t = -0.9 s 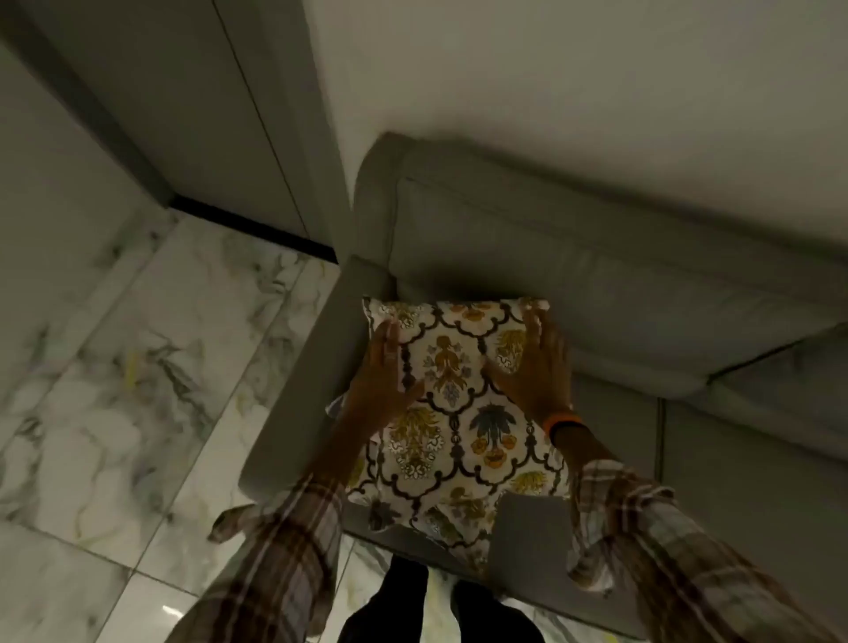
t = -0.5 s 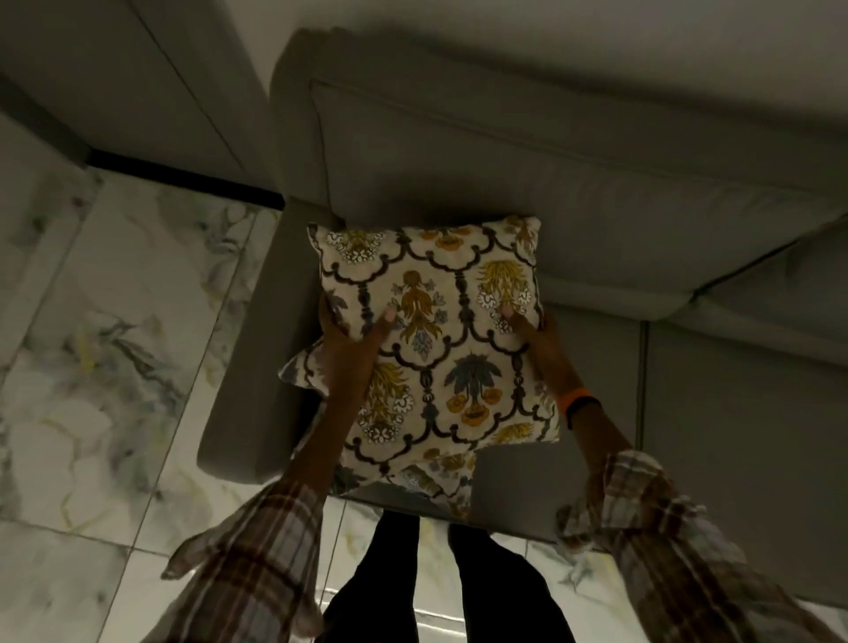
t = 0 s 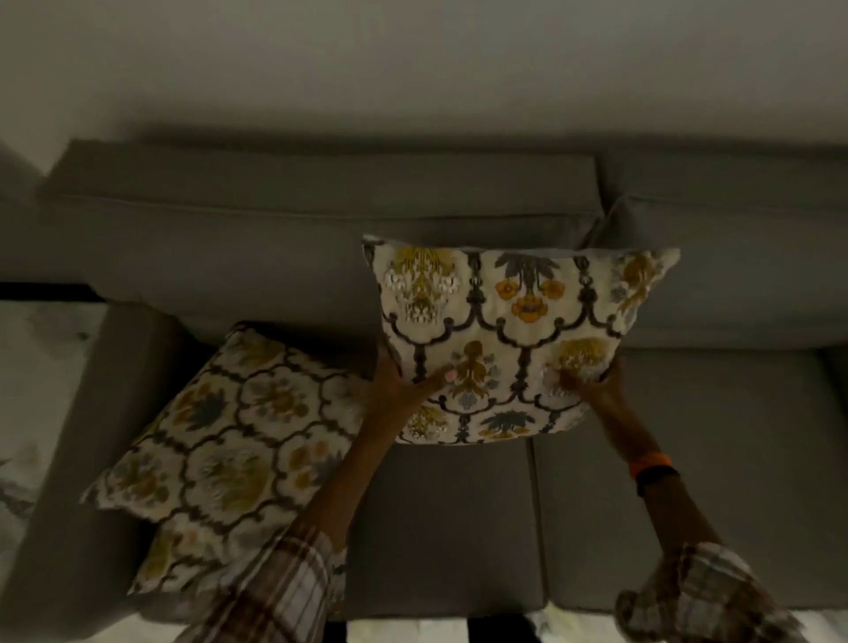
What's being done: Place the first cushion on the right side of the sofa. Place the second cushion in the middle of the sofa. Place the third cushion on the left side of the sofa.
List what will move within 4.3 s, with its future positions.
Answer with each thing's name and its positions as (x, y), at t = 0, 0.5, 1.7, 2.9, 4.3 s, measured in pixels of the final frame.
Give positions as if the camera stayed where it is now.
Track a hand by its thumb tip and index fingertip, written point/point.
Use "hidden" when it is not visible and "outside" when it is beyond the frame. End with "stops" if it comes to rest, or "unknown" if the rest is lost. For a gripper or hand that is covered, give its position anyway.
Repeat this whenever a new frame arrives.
floral patterned cushion: (504, 342) (543, 346) (526, 354) stops
floral patterned cushion: (238, 448) (238, 448) (264, 451) (832, 380) (718, 388)
left hand: (456, 374)/(398, 319) (507, 379)/(451, 349) (207, 372)/(187, 383) (772, 433)/(726, 385) (452, 475)/(444, 428)
right hand: (552, 367)/(577, 330) (569, 377)/(594, 333) (300, 417)/(330, 422) outside (471, 459)/(502, 435)

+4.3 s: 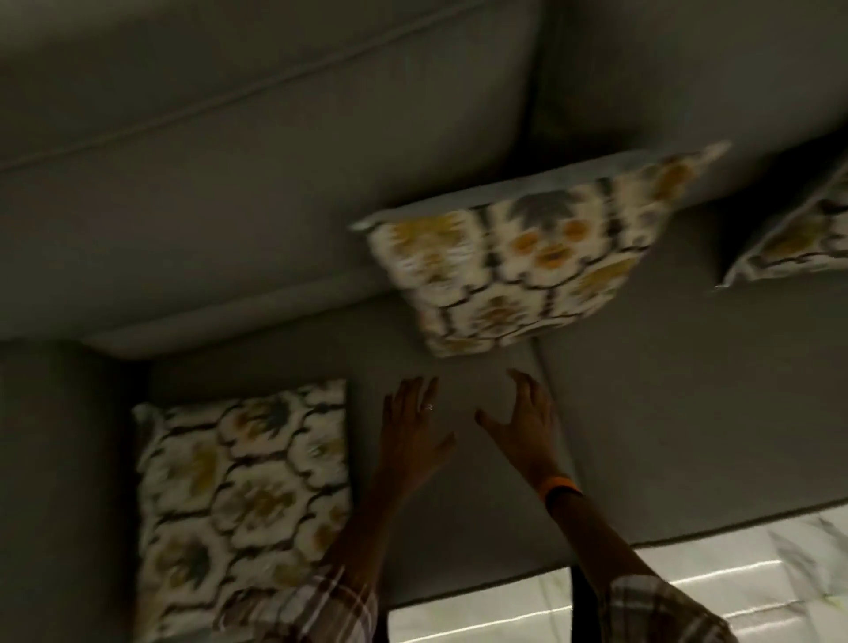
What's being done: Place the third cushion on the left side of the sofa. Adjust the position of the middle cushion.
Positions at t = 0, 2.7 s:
left hand: (455, 437)/(434, 383) (512, 322)/(453, 294)
right hand: (475, 412)/(510, 373) (582, 290)/(617, 231)

